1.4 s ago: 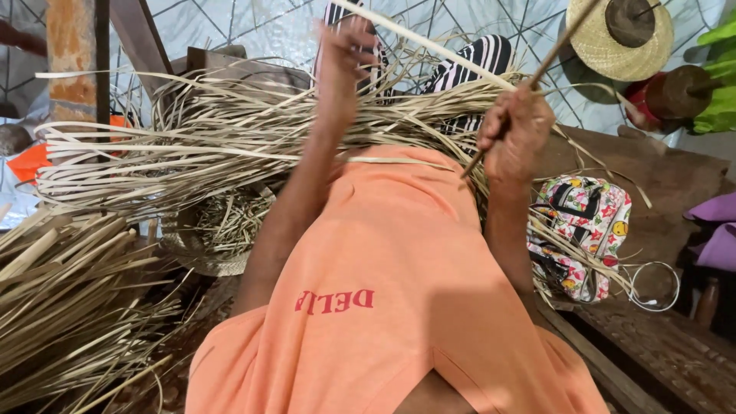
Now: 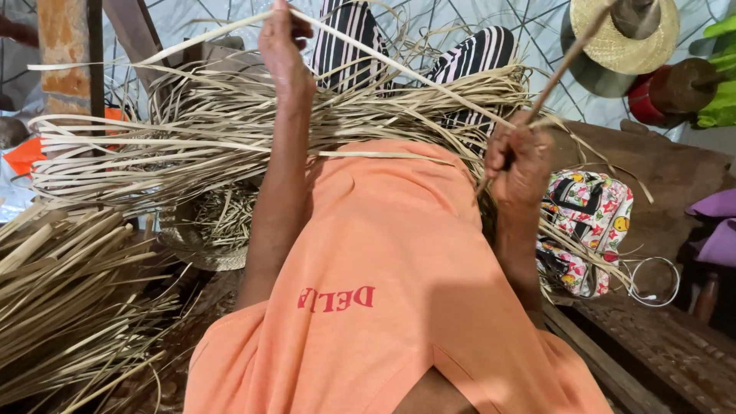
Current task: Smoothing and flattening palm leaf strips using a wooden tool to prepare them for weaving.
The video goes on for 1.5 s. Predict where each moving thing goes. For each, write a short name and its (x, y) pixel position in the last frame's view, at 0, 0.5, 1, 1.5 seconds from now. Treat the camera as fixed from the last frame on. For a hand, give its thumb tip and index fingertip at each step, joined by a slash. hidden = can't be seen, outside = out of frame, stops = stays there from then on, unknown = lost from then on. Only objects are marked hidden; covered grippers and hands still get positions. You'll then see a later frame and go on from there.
flat wooden stick tool: (545, 94) (632, 123) (466, 66) (454, 61)
pale palm leaf strip: (316, 24) (322, 16) (361, 41) (369, 63)
left hand: (279, 6)/(299, 24) (280, 0)/(298, 18) (396, 41)/(416, 58) (426, 64)/(438, 84)
right hand: (520, 129)/(509, 134) (606, 137)/(589, 151) (460, 110)/(464, 99) (434, 81)/(436, 84)

